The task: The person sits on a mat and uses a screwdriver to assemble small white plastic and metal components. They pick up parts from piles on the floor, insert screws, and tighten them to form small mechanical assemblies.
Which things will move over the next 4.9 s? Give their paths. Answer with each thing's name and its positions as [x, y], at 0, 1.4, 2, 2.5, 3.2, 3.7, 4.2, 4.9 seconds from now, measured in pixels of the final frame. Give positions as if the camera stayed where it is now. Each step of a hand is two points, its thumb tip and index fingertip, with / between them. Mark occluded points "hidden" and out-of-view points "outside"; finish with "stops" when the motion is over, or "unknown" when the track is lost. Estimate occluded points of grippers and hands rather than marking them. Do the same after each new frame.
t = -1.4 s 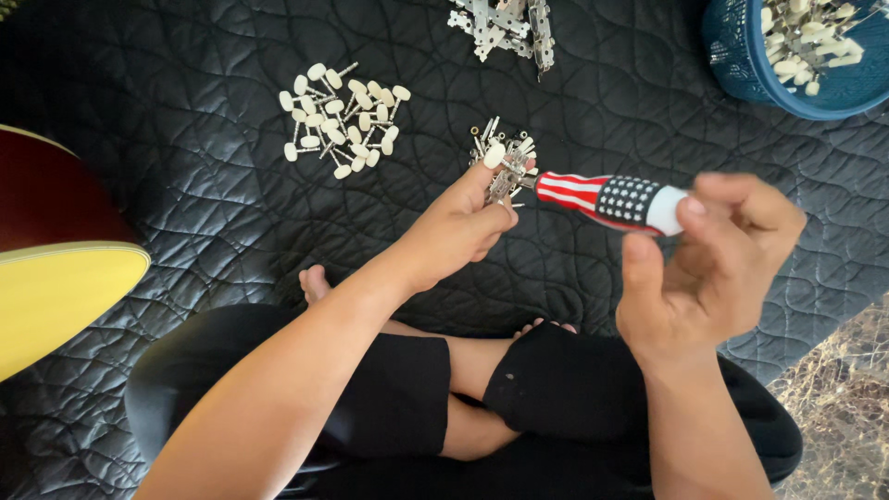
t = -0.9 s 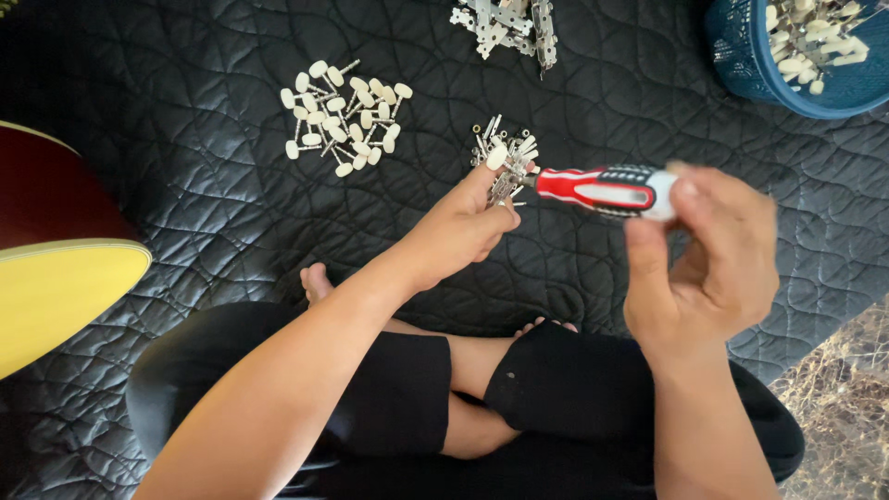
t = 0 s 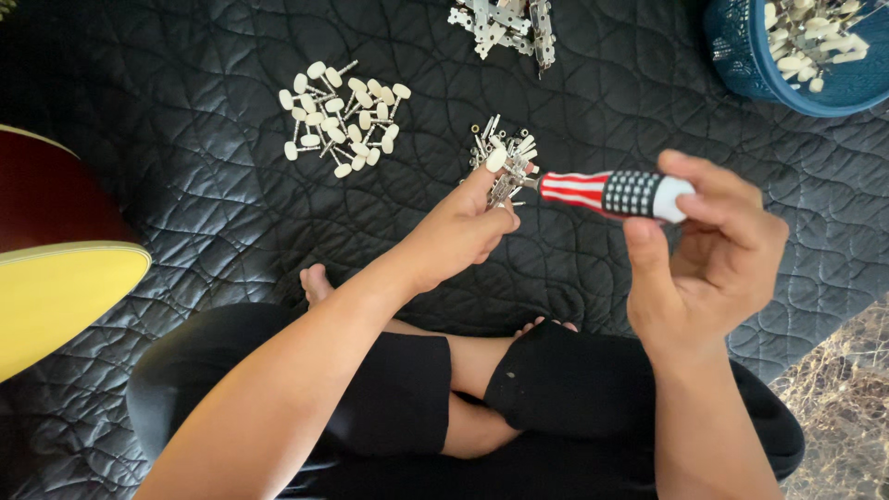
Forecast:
left hand: [512, 220]/[537, 171] [511, 216]/[534, 166] [506, 210]/[527, 157] [502, 208]/[528, 154] [505, 208]/[528, 153] [505, 210]/[528, 152] [507, 211]/[530, 155] [504, 208]/[526, 148]
right hand: [646, 219]/[697, 201] [649, 213]/[697, 180] [656, 205]/[682, 179] [648, 203]/[696, 180] [639, 201]/[694, 165] [649, 205]/[696, 192] [643, 206]/[705, 179] [654, 207]/[695, 188]

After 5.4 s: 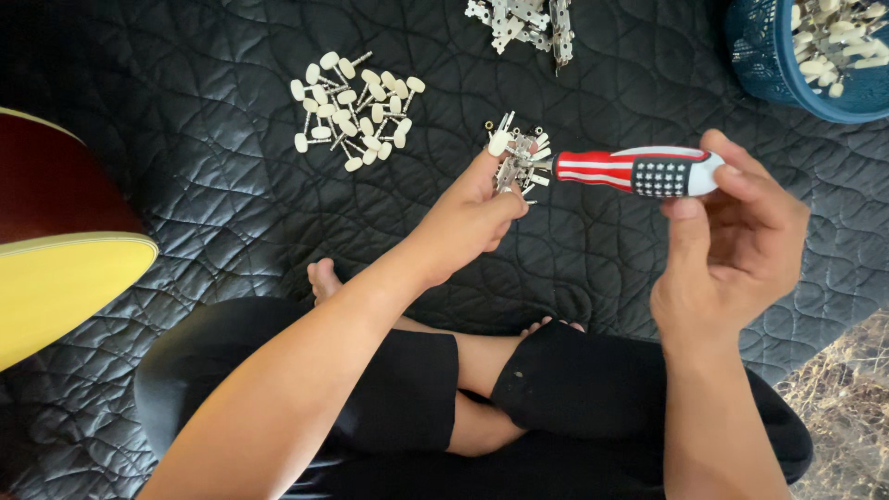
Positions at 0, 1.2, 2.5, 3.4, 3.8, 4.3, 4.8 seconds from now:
American flag pattern screwdriver: [628, 171] [621, 171] [568, 187] [568, 213] [581, 208] [573, 212] [574, 232]
metal tuner mounting plate: [508, 169] [504, 168] [484, 139] [494, 155] [496, 145] [501, 152] [522, 153]
white-knobbed tuning peg: [499, 143] [495, 140] [477, 126] [493, 138] [486, 133] [491, 137] [512, 154]
left hand: [519, 205]/[541, 144] [517, 203]/[537, 142] [491, 166]/[498, 117] [496, 179]/[513, 147] [488, 174]/[498, 187] [489, 163]/[520, 155] [500, 173]/[533, 137]
right hand: [681, 200]/[729, 181] [671, 207]/[717, 178] [608, 208]/[636, 221] [567, 236]/[566, 186] [580, 226]/[583, 179] [570, 227]/[571, 186] [586, 222]/[562, 200]

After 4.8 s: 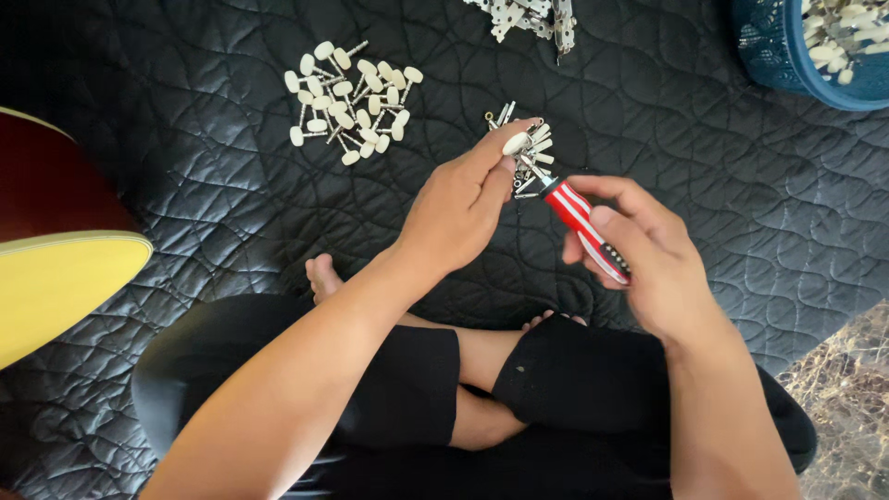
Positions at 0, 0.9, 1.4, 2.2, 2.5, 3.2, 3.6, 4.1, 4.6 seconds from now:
American flag pattern screwdriver: [579, 222] [579, 204] [567, 221] [587, 169] [578, 212] [557, 247] stops
metal tuner mounting plate: [525, 142] [504, 148] [509, 150] [496, 148] [478, 142] [551, 167] [553, 168] [547, 181] [504, 178]
white-knobbed tuning peg: [515, 143] [496, 134] [503, 141] [487, 138] [471, 127] [554, 192] [555, 195] [554, 207] [522, 204]
left hand: [503, 162]/[536, 125] [502, 161]/[514, 179] [493, 162]/[509, 192] [493, 157]/[515, 161] [477, 148]/[494, 167] [536, 188]/[562, 146] [544, 193]/[560, 151] [539, 185]/[511, 212] [501, 146]/[504, 207]
right hand: [591, 213]/[567, 189] [578, 220]/[598, 183] [572, 241]/[573, 182] [641, 180]/[629, 164] [603, 220]/[585, 199] [575, 182]/[539, 201] [570, 187]/[546, 202] [555, 202]/[538, 220] [526, 217]/[529, 215]

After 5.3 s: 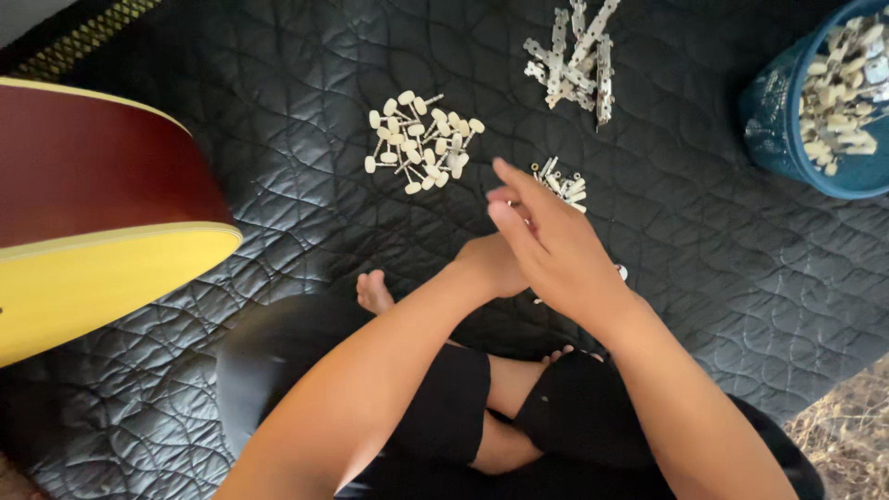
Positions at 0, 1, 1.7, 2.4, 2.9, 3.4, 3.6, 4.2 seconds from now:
metal tuner mounting plate: hidden [603, 77] [596, 29] stops
three-peg guitar tuner assembly: hidden hidden hidden outside outside outside [812, 180] [590, 196]
left hand: [543, 258]/[534, 263] [532, 254]/[516, 233] [520, 249]/[501, 224] [517, 230]/[504, 218] [527, 232]/[512, 217] [529, 230]/[514, 214] [553, 223]/[540, 196] [571, 207]/[584, 188]
right hand: [502, 206]/[501, 167] [641, 122]/[647, 111] [883, 166]/outside outside outside outside outside [603, 261]/[608, 228]

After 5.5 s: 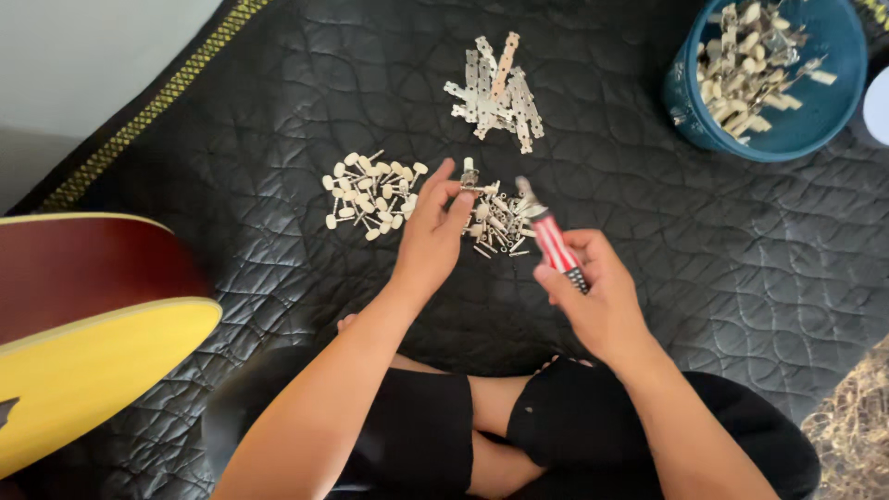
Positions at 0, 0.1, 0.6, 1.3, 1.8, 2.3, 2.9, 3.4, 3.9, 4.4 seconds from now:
American flag pattern screwdriver: [554, 247] [543, 253] [544, 251] [525, 257] [523, 257] [523, 258] [528, 268] [512, 268] [519, 270] [511, 267]
three-peg guitar tuner assembly: [468, 185] [478, 197] [478, 216] [481, 212] [482, 212] [481, 211] [484, 213] [482, 221] stops
left hand: [470, 196]/[476, 195] [476, 202]/[475, 198] [467, 210]/[477, 182] [474, 216]/[486, 181] [473, 218]/[483, 190] [472, 216]/[485, 180] [473, 215]/[488, 186] [470, 227]/[486, 203] stops
right hand: [542, 271]/[554, 244] [535, 277]/[550, 247] [543, 272]/[547, 231] [516, 273]/[522, 231] [523, 272]/[526, 248] [520, 272]/[518, 240] [534, 268]/[518, 238] [509, 280]/[509, 247] [513, 273]/[500, 237] [505, 277]/[499, 237]

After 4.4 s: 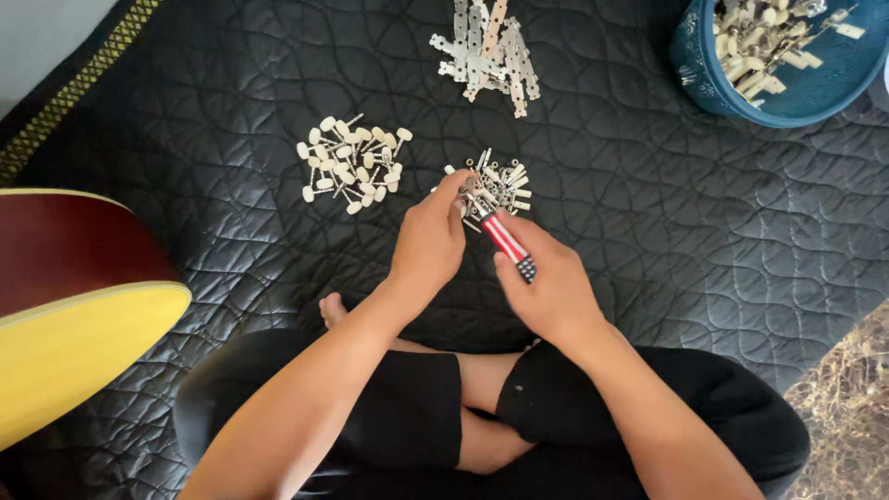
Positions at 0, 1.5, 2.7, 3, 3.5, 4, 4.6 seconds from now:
American flag pattern screwdriver: [506, 242] [533, 205] stops
three-peg guitar tuner assembly: [469, 194] [465, 190] [489, 237] stops
left hand: [456, 204]/[475, 172] [455, 195]/[471, 164] [494, 225]/[505, 197] [495, 227]/[504, 198] [492, 226]/[500, 196] stops
right hand: [499, 254]/[493, 211] [531, 228]/[580, 191] [568, 218]/[588, 198] [565, 219]/[589, 198] [572, 216]/[588, 198] [555, 223]/[584, 211] [565, 215]/[583, 196]

